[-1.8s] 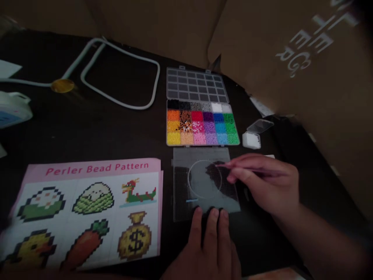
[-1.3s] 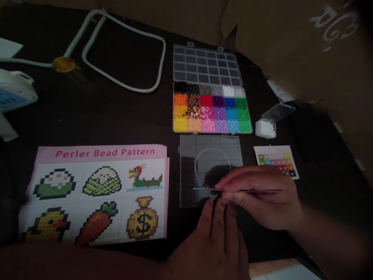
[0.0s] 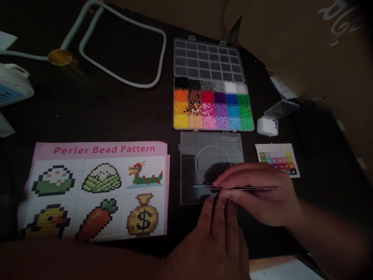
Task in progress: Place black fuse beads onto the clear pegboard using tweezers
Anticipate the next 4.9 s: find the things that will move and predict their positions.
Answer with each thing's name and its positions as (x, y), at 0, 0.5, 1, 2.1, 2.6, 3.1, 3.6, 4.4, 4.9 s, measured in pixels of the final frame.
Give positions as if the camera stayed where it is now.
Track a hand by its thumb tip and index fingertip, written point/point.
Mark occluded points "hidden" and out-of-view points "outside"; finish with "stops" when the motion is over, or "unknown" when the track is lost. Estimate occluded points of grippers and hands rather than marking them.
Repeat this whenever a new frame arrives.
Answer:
pink tweezers: (244, 187) (244, 188) (245, 187) (295, 137) (283, 128) (271, 126) (267, 126) stops
left hand: (242, 243)/(238, 222) (242, 243)/(238, 223) (242, 243)/(238, 222) (230, 227)/(231, 220) (230, 224)/(230, 218) (231, 223)/(229, 214) stops
right hand: (223, 191)/(218, 193) (224, 191)/(220, 193) (225, 191)/(220, 193) (264, 134)/(268, 132) (261, 124)/(264, 121) (252, 122)/(252, 120) (247, 123)/(249, 120) stops

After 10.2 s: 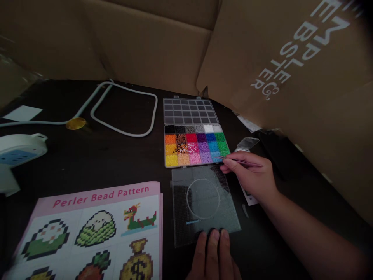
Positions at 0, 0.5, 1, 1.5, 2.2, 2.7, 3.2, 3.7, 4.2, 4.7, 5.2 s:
pink tweezers: (239, 162) (239, 161) (239, 160) (238, 160) (241, 161) (246, 191) (236, 219) (232, 219) stops
left hand: (230, 259)/(226, 252) (233, 262)/(229, 253) (233, 264)/(230, 254) (234, 261)/(228, 253) (234, 263)/(228, 252) (236, 276)/(233, 259) outside/(234, 260) stops
right hand: (224, 161)/(225, 158) (224, 160)/(224, 159) (222, 159)/(225, 155) (222, 160)/(223, 157) (224, 159)/(226, 156) (227, 194)/(227, 191) (222, 227)/(219, 227) (219, 229)/(214, 229) stops

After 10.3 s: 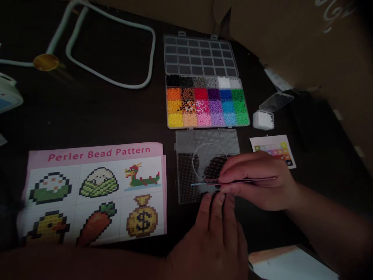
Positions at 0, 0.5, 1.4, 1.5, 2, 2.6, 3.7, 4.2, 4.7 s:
pink tweezers: (242, 180) (242, 181) (243, 182) (243, 182) (247, 184) (243, 208) (240, 203) (240, 206) (241, 201)
left hand: (241, 238)/(237, 217) (241, 238)/(236, 217) (241, 237)/(236, 217) (242, 238)/(235, 219) (243, 242)/(237, 220) (245, 247)/(236, 221) stops
right hand: (224, 190)/(221, 187) (223, 191)/(221, 187) (226, 195)/(223, 191) (226, 195)/(223, 190) (228, 196)/(226, 190) (224, 204)/(217, 206) (223, 200)/(218, 204) (225, 199)/(219, 204) (224, 197)/(218, 202)

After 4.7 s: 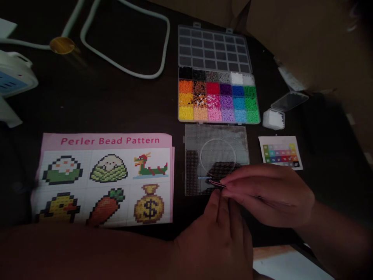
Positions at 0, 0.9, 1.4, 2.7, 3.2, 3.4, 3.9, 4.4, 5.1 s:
pink tweezers: (249, 194) (254, 189) (253, 188) (253, 188) (251, 186) (252, 187) (250, 183) stops
right hand: (232, 190)/(226, 194) (235, 185)/(232, 189) (234, 185)/(230, 189) (234, 186)/(231, 189) (232, 185)/(230, 187) (233, 185)/(229, 188) (229, 184)/(228, 184) stops

